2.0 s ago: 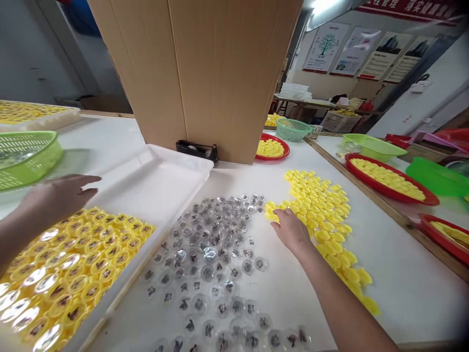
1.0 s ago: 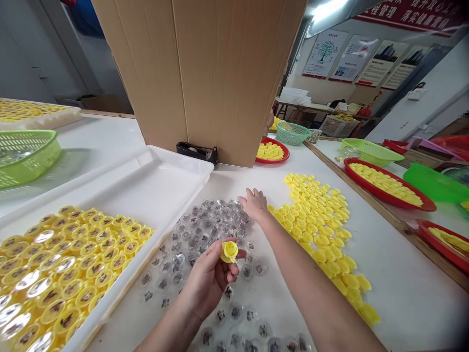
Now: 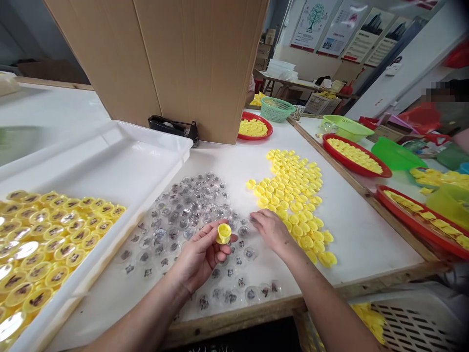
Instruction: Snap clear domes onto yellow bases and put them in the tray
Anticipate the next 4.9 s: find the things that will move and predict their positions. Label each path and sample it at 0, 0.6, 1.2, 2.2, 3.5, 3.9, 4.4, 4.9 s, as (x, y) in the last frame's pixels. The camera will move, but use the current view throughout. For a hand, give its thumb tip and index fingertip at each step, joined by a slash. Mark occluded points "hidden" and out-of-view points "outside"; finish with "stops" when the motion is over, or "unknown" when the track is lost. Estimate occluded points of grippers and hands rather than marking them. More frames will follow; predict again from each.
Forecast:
yellow plastic base: (224, 233) (224, 234) (221, 231) (226, 245) stops
clear printed dome: hidden (242, 237) (241, 244) (230, 242) (232, 238) (231, 240) (232, 240) (233, 243)
left hand: (220, 229)/(227, 223) (220, 230)/(226, 224) (217, 226)/(223, 221) (224, 230)/(230, 238) (225, 232)/(230, 233) (225, 232)/(230, 236) (225, 231)/(228, 238) (226, 234)/(230, 241)
right hand: (257, 224)/(248, 220) (245, 238)/(237, 230) (242, 252)/(242, 247) (234, 252)/(228, 239) (235, 246)/(231, 232) (238, 243)/(226, 234) (235, 246)/(227, 233) (237, 248)/(227, 239)

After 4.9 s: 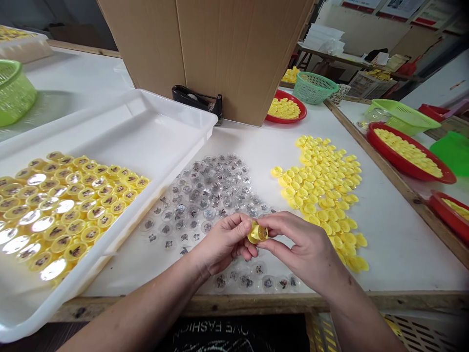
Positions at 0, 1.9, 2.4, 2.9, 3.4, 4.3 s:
yellow plastic base: (256, 233) (176, 158) (124, 148) hidden hidden (154, 177)
clear printed dome: (261, 233) (174, 154) (119, 144) hidden hidden hidden
yellow plastic base: hidden hidden hidden hidden (293, 191) (241, 213)
left hand: (254, 222)/(255, 230) (176, 164)/(172, 158) (123, 147)/(121, 143) (157, 177)/(162, 174) (171, 162)/(174, 156) (240, 210)/(243, 207)

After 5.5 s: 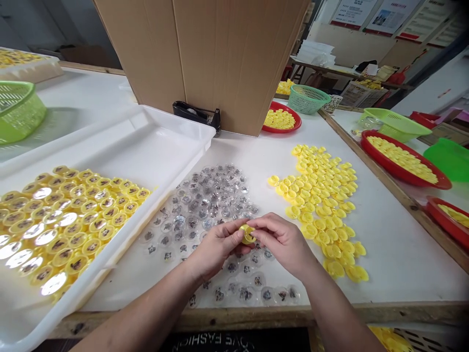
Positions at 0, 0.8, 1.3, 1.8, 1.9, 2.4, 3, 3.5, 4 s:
yellow plastic base: (247, 235) (247, 233) (242, 233) (251, 236) (251, 232) (250, 238) (247, 238) (249, 235) (142, 164)
clear printed dome: (251, 236) (252, 235) (245, 234) (252, 239) (256, 236) (252, 240) (248, 239) (249, 234) (142, 163)
left hand: (250, 232)/(254, 223) (252, 237)/(252, 223) (253, 242)/(252, 228) (252, 246)/(254, 232) (253, 242)/(256, 230) (251, 235)/(252, 234) (256, 245)/(258, 234) (252, 249)/(255, 242) (145, 164)/(148, 158)
right hand: (256, 231)/(247, 227) (257, 238)/(249, 229) (256, 239)/(245, 230) (256, 244)/(257, 231) (259, 241)/(261, 228) (255, 246)/(251, 234) (257, 244)/(250, 232) (253, 244)/(252, 236) (278, 229)/(277, 218)

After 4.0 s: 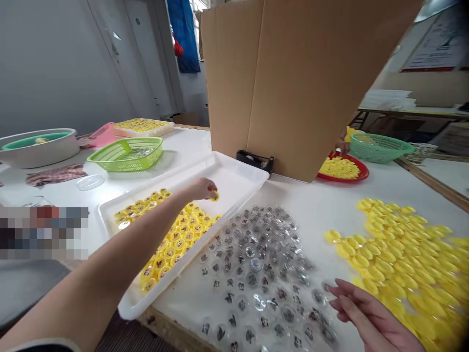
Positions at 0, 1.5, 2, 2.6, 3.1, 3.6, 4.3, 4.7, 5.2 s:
yellow plastic base: (215, 197) (215, 214) stops
clear printed dome: (215, 196) (215, 213) stops
yellow plastic base: hidden (317, 286) (294, 270) (291, 282) (299, 299) (286, 278) (279, 269) (281, 271) (282, 274)
clear printed dome: hidden hidden hidden (336, 325) (329, 308) (360, 321) hidden hidden hidden
left hand: (216, 196)/(218, 192) (300, 269)/(312, 276) (291, 268)/(295, 260) (287, 273)/(295, 271) (299, 290)/(305, 289) (285, 270)/(288, 267) (277, 261)/(281, 260) (280, 264)/(282, 261) (281, 266)/(284, 264)
right hand: (343, 302)/(341, 286) (330, 296)/(327, 287) (357, 316)/(349, 318) (347, 339)/(331, 316) (336, 318)/(319, 303) (363, 331)/(351, 312) (325, 317)/(314, 317) (330, 332)/(319, 337) (312, 309)/(308, 316)

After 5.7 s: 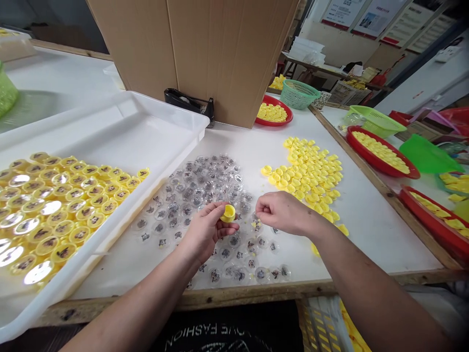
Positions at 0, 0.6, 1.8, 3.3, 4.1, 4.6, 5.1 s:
yellow plastic base: (228, 212) (234, 216) (233, 215) (230, 211) (237, 220) (225, 207) (226, 208)
left hand: (228, 206)/(231, 205) (233, 212)/(238, 212) (230, 208)/(233, 207) (227, 207)/(232, 204) (235, 213)/(240, 212) (222, 202)/(226, 199) (223, 203)/(226, 200)
right hand: (264, 213)/(264, 220) (246, 213)/(241, 211) (267, 183)/(262, 183) (267, 213)/(261, 212) (250, 206)/(250, 218) (267, 206)/(265, 211) (257, 220)/(254, 223)

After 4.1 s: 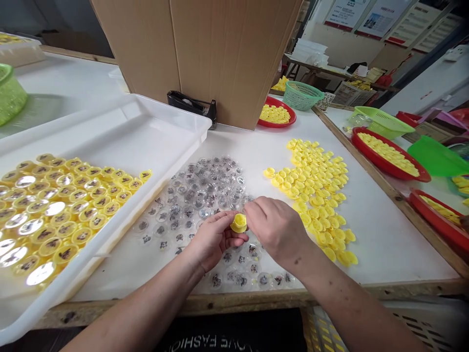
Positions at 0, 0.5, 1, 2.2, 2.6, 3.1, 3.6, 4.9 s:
yellow plastic base: (239, 223) (227, 210) (227, 211) (239, 221) (232, 215) (225, 208) (239, 223) (244, 231)
left hand: (237, 216)/(242, 215) (223, 205)/(228, 202) (224, 206)/(228, 203) (235, 216)/(241, 213) (229, 210)/(235, 208) (220, 205)/(227, 202) (236, 218)/(243, 214) (241, 224)/(246, 221)
right hand: (252, 210)/(252, 221) (269, 209)/(267, 214) (259, 224)/(256, 227) (258, 244)/(257, 241) (261, 244)/(260, 235) (253, 231)/(251, 236) (264, 229)/(258, 229) (264, 228)/(258, 230)

